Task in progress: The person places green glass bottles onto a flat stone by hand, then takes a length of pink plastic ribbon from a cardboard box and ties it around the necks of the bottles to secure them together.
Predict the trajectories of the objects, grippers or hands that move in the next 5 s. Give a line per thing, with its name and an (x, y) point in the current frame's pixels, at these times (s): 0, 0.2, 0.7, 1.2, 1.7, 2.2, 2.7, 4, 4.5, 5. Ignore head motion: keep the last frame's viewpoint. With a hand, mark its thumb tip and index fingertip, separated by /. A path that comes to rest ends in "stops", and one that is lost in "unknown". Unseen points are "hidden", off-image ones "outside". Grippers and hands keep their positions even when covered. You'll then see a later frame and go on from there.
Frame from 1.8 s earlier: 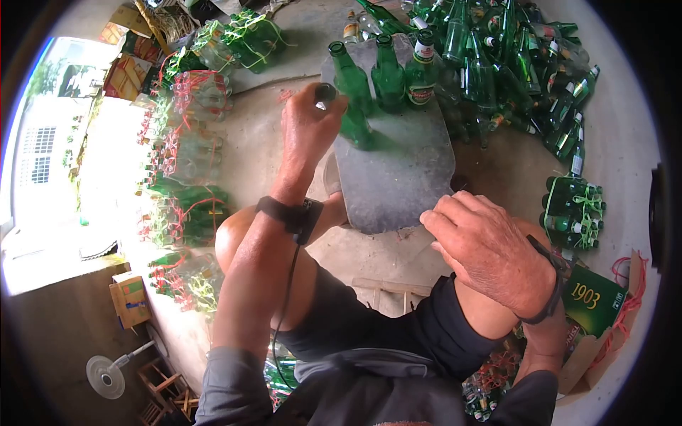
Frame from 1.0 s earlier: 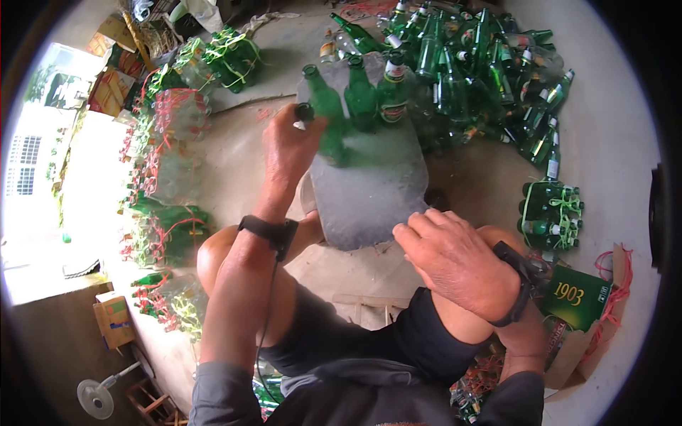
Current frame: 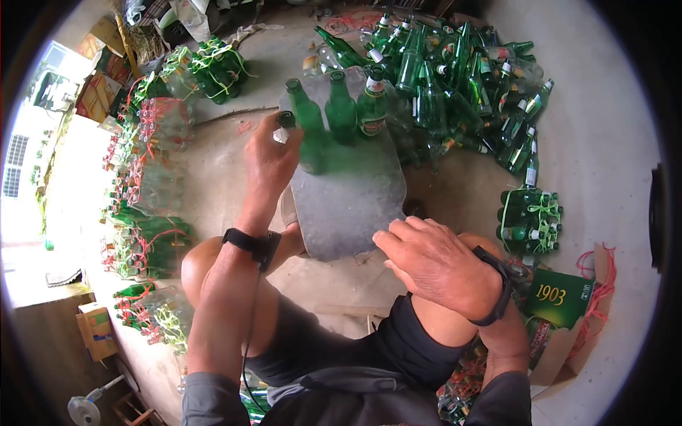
plain green glass bottle: hidden hidden hidden hidden hidden hidden (452, 91) (337, 121) (333, 126) (333, 131)
left hand: (295, 132)/(284, 116) (289, 135)/(270, 115) (247, 95)/(249, 89) (252, 96)/(260, 94) (264, 89)/(270, 89) (269, 82)/(280, 83) (288, 87)/(298, 92) (218, 99)/(233, 89) (224, 97)/(236, 94) (258, 88)/(271, 87)
right hand: (399, 261)/(392, 245) (414, 245)/(408, 221) (459, 102)/(460, 98) (434, 89)/(441, 84) (425, 84)/(438, 81) (428, 82)/(442, 78) (442, 101)/(449, 91) (329, 137)/(337, 118) (343, 138)/(342, 115) (450, 120)/(459, 108)

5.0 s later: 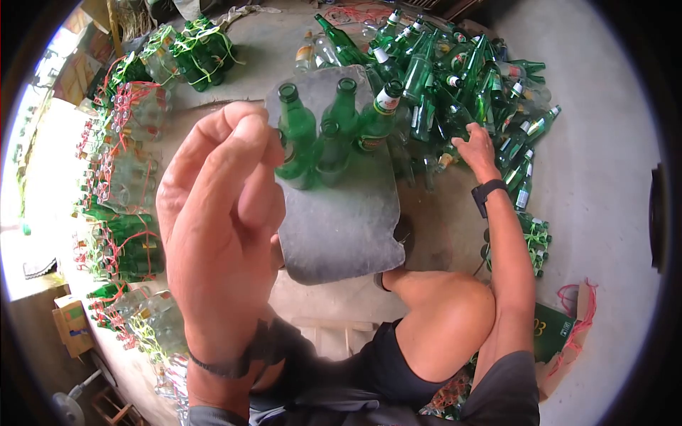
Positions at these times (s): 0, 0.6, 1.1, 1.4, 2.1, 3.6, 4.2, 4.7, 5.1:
dark green glass bottle: (459, 119) (459, 119) (459, 119) (463, 120) (399, 156) (380, 149) stops
left hand: (239, 122)/(261, 119) (303, 107)/(308, 96) (313, 103)/(318, 97) (312, 115)/(327, 110) (294, 127)/(316, 126) (340, 139)/(355, 146) (344, 140)/(358, 140) (345, 137)/(357, 136) (343, 133)/(354, 147)
right hand: (456, 140)/(467, 128) (454, 125)/(465, 107) (459, 128)/(467, 113) (463, 142)/(480, 118) (379, 178)/(398, 146) (366, 181)/(378, 159) (370, 181)/(379, 161) (396, 184)/(400, 176) (461, 123)/(470, 119)

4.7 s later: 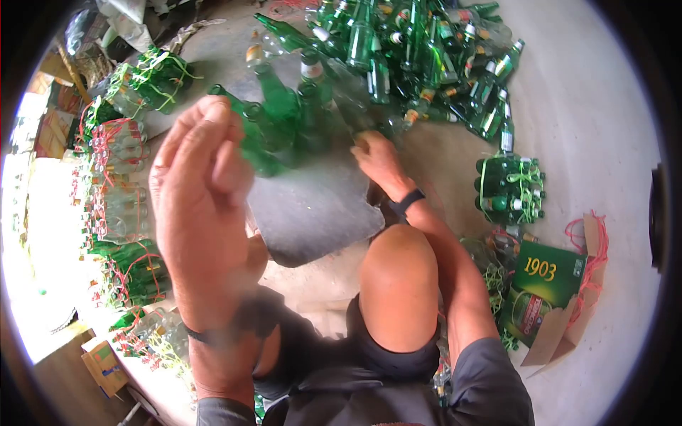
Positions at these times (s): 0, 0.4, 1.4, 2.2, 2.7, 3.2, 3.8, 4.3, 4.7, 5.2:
green bottle with neck and body labels: hidden hidden (391, 36) (399, 43) (406, 57) (405, 128) (292, 194) (253, 183) (245, 178) (250, 189)
left hand: (210, 112)/(223, 107) (203, 109)/(218, 116) (203, 78)/(214, 78) (215, 98)/(228, 97) (163, 112)/(182, 111) (130, 137)/(144, 129) (105, 153)/(115, 152) (94, 163)/(107, 160) (92, 168)/(105, 162) (99, 170)/(105, 158)
right hand: (356, 149)/(358, 141) (410, 75)/(419, 69) (397, 38)/(405, 37) (407, 46)/(417, 43) (425, 59)/(434, 59) (435, 120)/(439, 115) (294, 190)/(295, 173) (236, 194)/(246, 180) (225, 187)/(231, 175) (233, 188)/(241, 170)

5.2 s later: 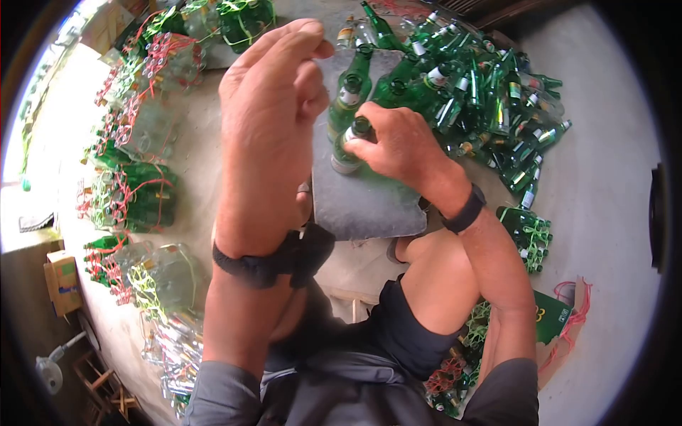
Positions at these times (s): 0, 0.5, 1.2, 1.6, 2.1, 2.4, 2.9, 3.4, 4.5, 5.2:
plain green glass bottle: (452, 72) (452, 72) (452, 72) (452, 72) (453, 68) (452, 69) (458, 76) (529, 105) (525, 194) (394, 185)
left hand: (310, 29)/(318, 27) (328, 32)/(338, 35) (368, 36)/(374, 30) (384, 19)/(384, 25) (392, 21)/(389, 18) (394, 22)/(392, 21) (418, 47)/(417, 51) (514, 134)/(470, 95) (465, 223)/(471, 138) (403, 56)/(388, 48)
right hand: (355, 138)/(371, 127) (415, 155)/(416, 150) (445, 90)/(448, 103) (438, 78)/(447, 94) (434, 74)/(443, 90) (438, 73)/(439, 88) (463, 83)/(455, 88) (521, 179)/(497, 141) (541, 149)/(541, 162) (398, 161)/(417, 152)

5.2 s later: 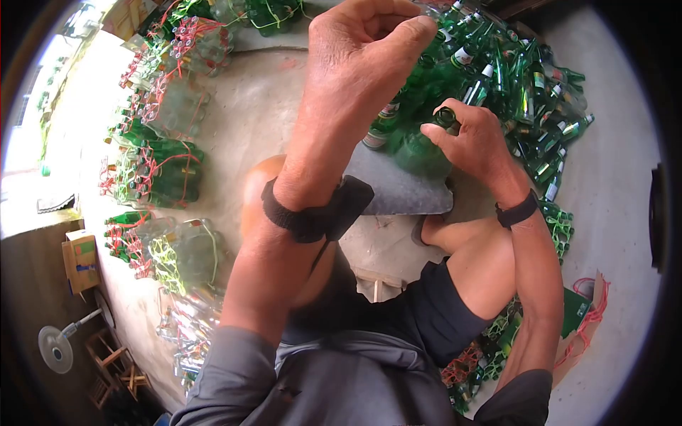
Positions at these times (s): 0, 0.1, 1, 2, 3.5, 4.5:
plain green glass bottle: (426, 144) (423, 140) (423, 123) (420, 127) (423, 120) (423, 120)
left hand: (432, 19)/(417, 16) (428, 18)/(416, 17) (424, 25)/(413, 15) (460, 48)/(443, 35) (457, 41)/(446, 34) outside
right hand: (428, 128)/(446, 121) (428, 126)/(444, 119) (427, 109)/(432, 94) (451, 123)/(452, 100) (478, 108)/(487, 108) (469, 97)/(483, 101)

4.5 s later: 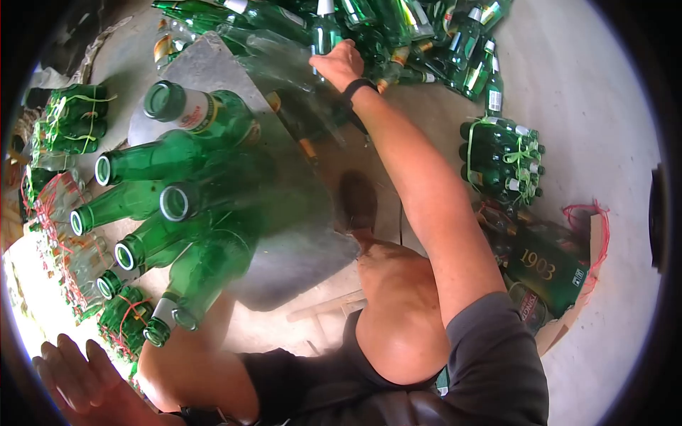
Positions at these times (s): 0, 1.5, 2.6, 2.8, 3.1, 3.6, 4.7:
green bottle with white neck label: (325, 37) (263, 353) (266, 317) (261, 305) (251, 301) (262, 296) (212, 275)
right hand: (317, 60)/(343, 50) (296, 246)/(298, 196) (295, 233)/(286, 194) (296, 231)/(289, 198) (291, 226)/(288, 195) (294, 226)/(288, 189) (315, 27)/(337, 10)

